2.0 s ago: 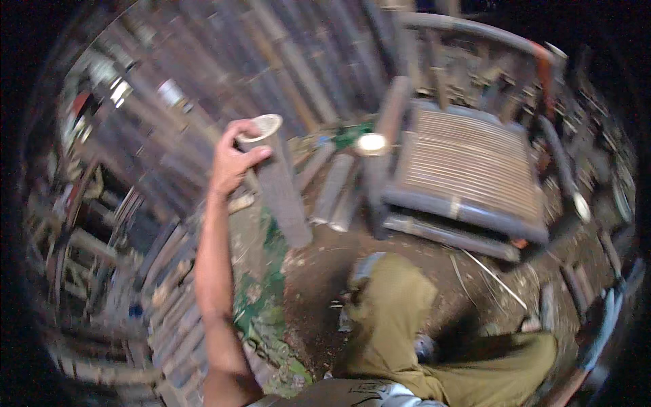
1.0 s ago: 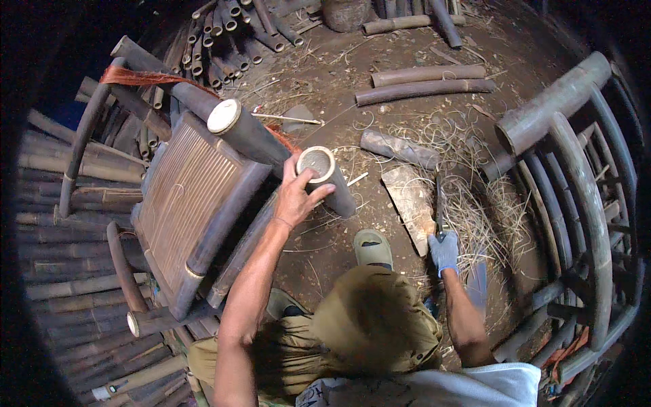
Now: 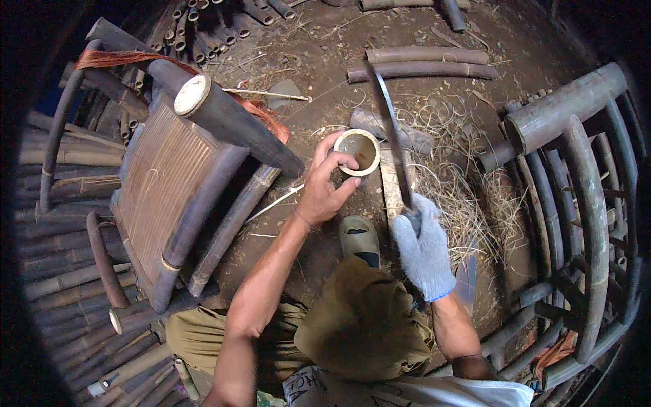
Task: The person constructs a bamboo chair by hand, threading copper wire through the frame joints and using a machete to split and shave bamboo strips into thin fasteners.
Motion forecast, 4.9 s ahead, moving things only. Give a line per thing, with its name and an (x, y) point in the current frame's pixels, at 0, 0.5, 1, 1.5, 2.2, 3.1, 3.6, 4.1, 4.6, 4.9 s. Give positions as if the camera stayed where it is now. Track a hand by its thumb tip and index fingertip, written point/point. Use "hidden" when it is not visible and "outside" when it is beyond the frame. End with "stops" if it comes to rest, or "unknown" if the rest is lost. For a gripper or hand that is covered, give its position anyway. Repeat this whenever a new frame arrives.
bamboo tube section: (357, 155) (357, 154) (353, 158) (356, 162) (352, 164) (347, 146) stops
machete: (392, 142) (357, 147) (344, 154) (355, 158) (349, 161) (367, 158) (329, 119) (338, 128) (354, 125) (346, 140)
wooden club mallet: (395, 130) (395, 130) (395, 130) (395, 130) (395, 130) (392, 128) (391, 126) (399, 143) outside (336, 60)
left hand: (357, 180)/(354, 166) (357, 181)/(358, 169) (352, 186)/(351, 172) (353, 187)/(337, 139) (348, 189)/(333, 144) (407, 123)/(401, 82) (315, 187)/(298, 176) (327, 195)/(307, 187) (349, 176)/(327, 169) (348, 171)/(326, 165)
right hand: (396, 219)/(412, 197) (370, 211)/(380, 199) (364, 217)/(378, 206) (367, 217)/(382, 220) (365, 223)/(380, 222) (365, 196)/(379, 197) (417, 131)/(420, 127) (405, 166)/(422, 158) (392, 51)/outside (381, 129)/(394, 46)

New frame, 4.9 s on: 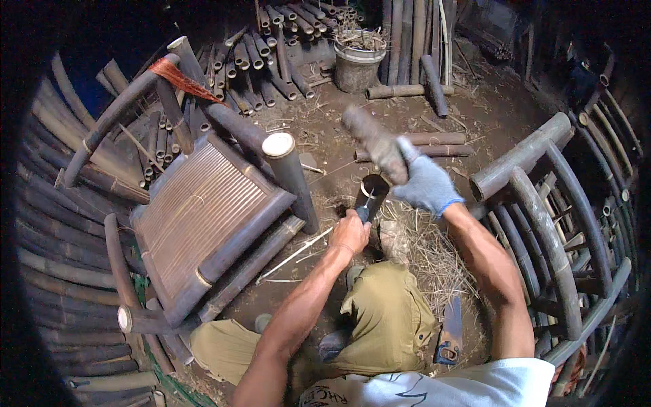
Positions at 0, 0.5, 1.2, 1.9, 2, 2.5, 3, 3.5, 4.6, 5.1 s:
bamboo tube section: (371, 196) (371, 196) (371, 196) (371, 196) (371, 196) (371, 196) (371, 196) (384, 204) (413, 190) (399, 196)
machete: (367, 198) (370, 193) (365, 212) (363, 218) (369, 222) (370, 236) (371, 226) (375, 236) (410, 251) (431, 266)
wooden club mallet: (376, 144) (388, 121) (384, 176) (413, 146) (435, 142) (398, 208) (435, 231) stops
half-round bamboo piece: hidden hidden hidden hidden hidden hidden hidden hidden (363, 185) (360, 165)
left hand: (368, 220)/(351, 216) (365, 228)/(348, 224) (360, 246)/(342, 241) (352, 252)/(337, 246) (356, 253)/(342, 247) (359, 263)/(345, 258) (373, 255)/(362, 256) (392, 199)/(383, 195) (348, 150)/(348, 138) (397, 222)/(392, 214)
right hand: (397, 188)/(406, 138) (409, 167)/(423, 120) (411, 209)/(418, 168) (416, 196)/(440, 158) (420, 188)/(458, 158) (413, 240)/(422, 210) (394, 248)/(403, 243) (370, 253)/(373, 258) (413, 283)/(432, 270) (412, 294)/(417, 297)

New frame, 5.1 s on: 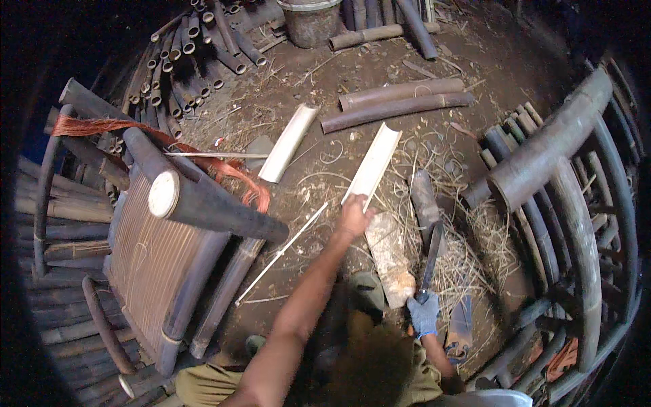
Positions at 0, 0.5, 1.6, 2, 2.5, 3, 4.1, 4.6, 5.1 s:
bamboo tube section: (372, 165) (349, 166) (318, 256) (281, 242) (298, 237) (281, 239) (264, 232) (277, 231) (301, 223)
machete: (431, 256) (414, 210) (353, 181) (443, 228) (412, 240) (361, 269) (411, 303) (426, 326) (398, 252)
left hand: (373, 210)/(365, 198) (332, 208)/(329, 200) (315, 271)/(305, 238) (286, 257)/(273, 244) (293, 247)/(287, 234) (275, 252)/(268, 242) (259, 266)/(245, 253) (269, 269)/(254, 257) (292, 261)/(279, 247)
right hand: (411, 299)/(419, 300) (400, 253)/(408, 251) (367, 247)/(363, 221) (441, 266)/(462, 235) (419, 292)/(442, 264) (380, 301)/(390, 287) (412, 282)/(415, 278) (430, 313)/(426, 315) (405, 271)/(407, 266)

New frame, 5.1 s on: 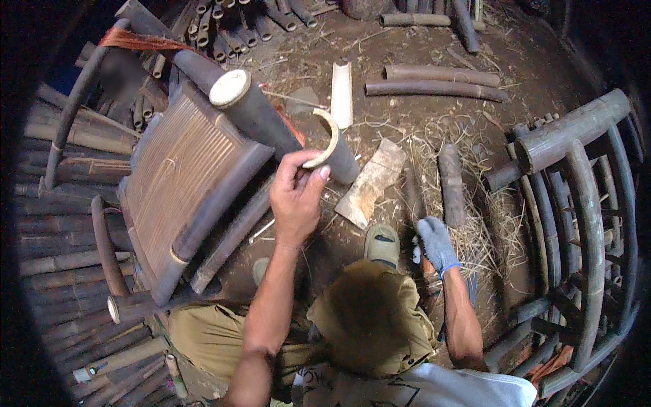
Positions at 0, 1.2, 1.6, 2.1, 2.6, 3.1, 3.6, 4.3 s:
bamboo tube section: (334, 149) (377, 179) (382, 176) (385, 198) (388, 202) (386, 195) (385, 187) hidden
machete: (415, 203) (407, 141) (423, 155) (380, 169) (375, 177) (379, 170) (375, 164) (363, 114)
left hand: (326, 169)/(316, 154) (371, 193)/(370, 176) (379, 189)/(367, 171) (384, 211)/(370, 192) (385, 218)/(371, 195) (384, 210)/(369, 191) (381, 202)/(368, 185) (463, 149)/(458, 102)
right hand: (420, 221)/(421, 220) (408, 228)/(419, 207) (420, 235)/(430, 218) (393, 243)/(402, 223) (385, 250)/(398, 228) (388, 238)/(395, 225) (386, 231)/(397, 217) (386, 202)/(395, 199)

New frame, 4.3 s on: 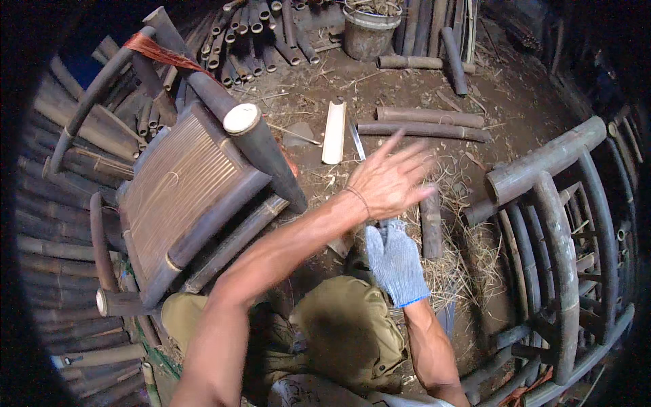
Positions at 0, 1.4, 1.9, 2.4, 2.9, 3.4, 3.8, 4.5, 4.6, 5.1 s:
bamboo tube section: hidden (379, 205) (373, 201) (352, 190) (360, 210) (356, 214) (360, 215) (371, 203) stops
machete: (361, 153) (396, 172) (400, 209) (402, 243) (369, 185) (361, 190) (362, 191) (381, 193) (380, 188) (375, 207)
left hand: (439, 186)/(440, 147) (397, 199)/(398, 188) (376, 182)/(375, 171) (350, 175)/(348, 167) (358, 212)/(358, 198) (358, 218)/(359, 207) (360, 218)/(362, 208) (426, 166)/(419, 155) (422, 143)/(417, 132) (395, 170)/(382, 162)
right hand: (373, 229)/(381, 228) (410, 220)/(418, 224) (401, 240)/(411, 244) (393, 280)/(400, 280) (376, 244)/(382, 239) (368, 245)/(378, 247) (370, 246)/(380, 251) (380, 219)/(388, 226) (383, 222)/(392, 232) (369, 232)/(380, 233)

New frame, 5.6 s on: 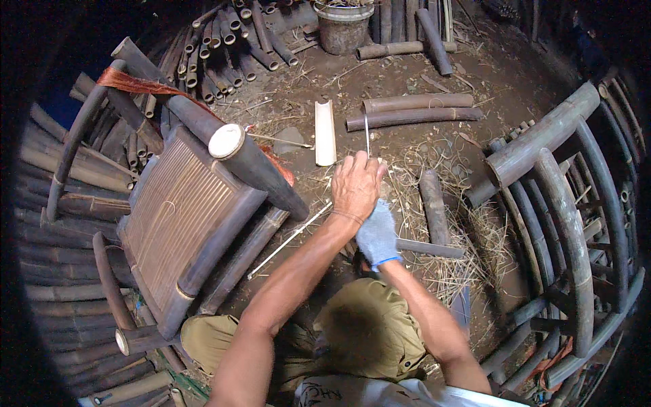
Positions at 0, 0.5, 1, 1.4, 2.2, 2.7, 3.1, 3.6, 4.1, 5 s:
bamboo tube section: hidden hidden hidden (363, 197) (353, 204) (354, 214) (352, 215) (355, 218) (355, 218) (354, 204)
machete: (367, 142) (350, 156) (344, 148) (363, 216) (384, 191) (353, 191) (348, 194) (343, 177) (357, 180) (364, 234)
left hand: (382, 171)/(372, 167) (388, 172)/(379, 171) (369, 168)/(357, 166) (374, 172)/(364, 168) (347, 205)/(341, 188) (355, 214)/(355, 204) (353, 218)/(353, 206) (416, 164)/(413, 146) (410, 177)/(400, 167) (379, 174)/(371, 145)
right hand: (354, 207)/(365, 207) (380, 211)/(392, 221) (350, 208)/(358, 213) (362, 236)/(372, 241) (392, 247)/(398, 242) (369, 246)/(380, 249) (368, 247)/(379, 249) (367, 218)/(376, 226) (367, 224)/(379, 228) (375, 267)/(384, 268)

